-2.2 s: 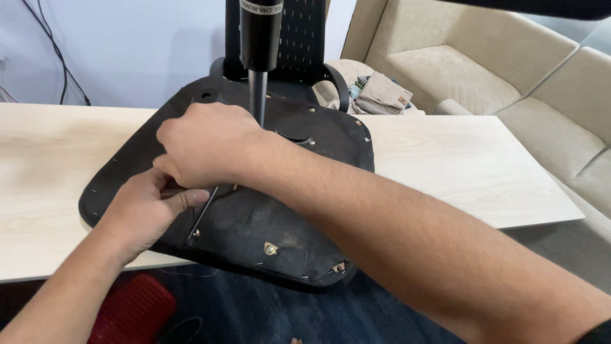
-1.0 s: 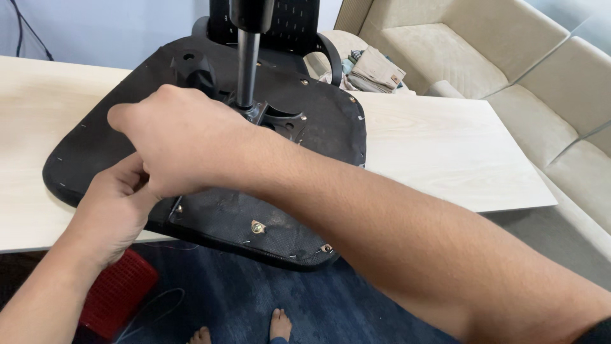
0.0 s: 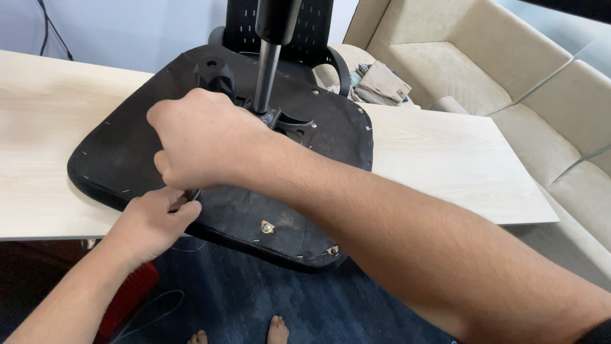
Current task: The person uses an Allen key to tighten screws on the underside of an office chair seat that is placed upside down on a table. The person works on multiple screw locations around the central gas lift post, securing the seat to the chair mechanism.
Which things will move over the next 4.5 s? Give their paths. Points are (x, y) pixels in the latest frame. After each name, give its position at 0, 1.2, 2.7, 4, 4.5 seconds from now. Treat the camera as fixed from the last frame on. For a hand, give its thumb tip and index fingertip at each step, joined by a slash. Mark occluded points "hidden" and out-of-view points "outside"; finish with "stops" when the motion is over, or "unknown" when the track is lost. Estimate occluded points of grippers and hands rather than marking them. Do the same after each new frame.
black-handled screwdriver: (188, 189) (189, 177) (180, 256) (235, 239) (245, 175)
black office chair seat with gas lift post: (239, 155) (239, 155) (233, 152) (229, 156) (248, 167)
silver screw: hidden hidden (178, 182) (218, 194) (202, 169)
left hand: (196, 205)/(189, 213) (192, 187)/(192, 191) (131, 198)/(68, 179) (225, 198)/(232, 188) (207, 173)/(211, 166)
right hand: (177, 153)/(186, 143) (161, 124)/(171, 107) (164, 254)/(189, 242) (236, 217)/(257, 212) (284, 146)/(287, 150)

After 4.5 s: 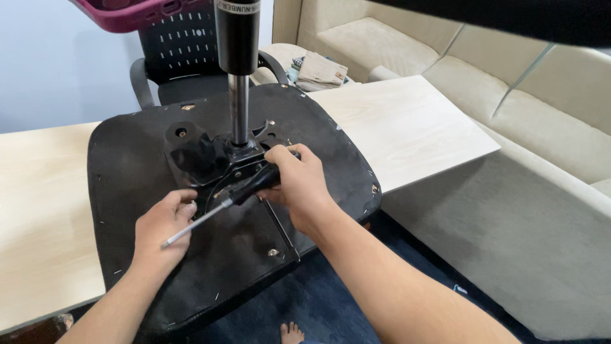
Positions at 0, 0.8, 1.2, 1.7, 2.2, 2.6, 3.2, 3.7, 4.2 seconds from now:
black-handled screwdriver: (239, 195) (231, 176) (233, 174) (239, 161) (221, 165) (212, 160) (204, 164) hidden hidden
left hand: (195, 205)/(195, 197) (191, 207)/(189, 199) (196, 209)/(192, 204) (200, 207)/(195, 198) (201, 206)/(198, 202) (201, 205)/(198, 201) (200, 206)/(197, 201) (198, 209)/(189, 214) (199, 205)/(189, 209)
right hand: (269, 155)/(271, 158) (253, 158)/(261, 162) (250, 159)/(258, 165) (249, 139)/(264, 134) (220, 136)/(230, 108) (209, 132)/(211, 97) (200, 145)/(183, 119) (168, 176)/(157, 146) (151, 167)/(140, 144)

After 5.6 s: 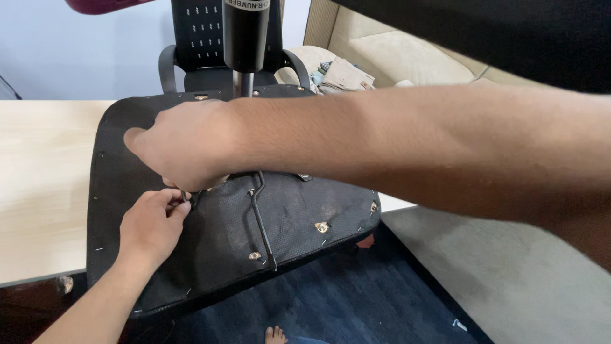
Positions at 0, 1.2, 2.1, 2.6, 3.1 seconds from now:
left hand: (187, 205)/(186, 199) (193, 222)/(195, 200) (207, 199)/(208, 200) (202, 199)/(203, 199) (199, 207)/(195, 205)
right hand: (185, 180)/(163, 145) (210, 162)/(183, 148) (160, 151)/(156, 138) (172, 153)/(143, 133) (233, 115)/(236, 101)

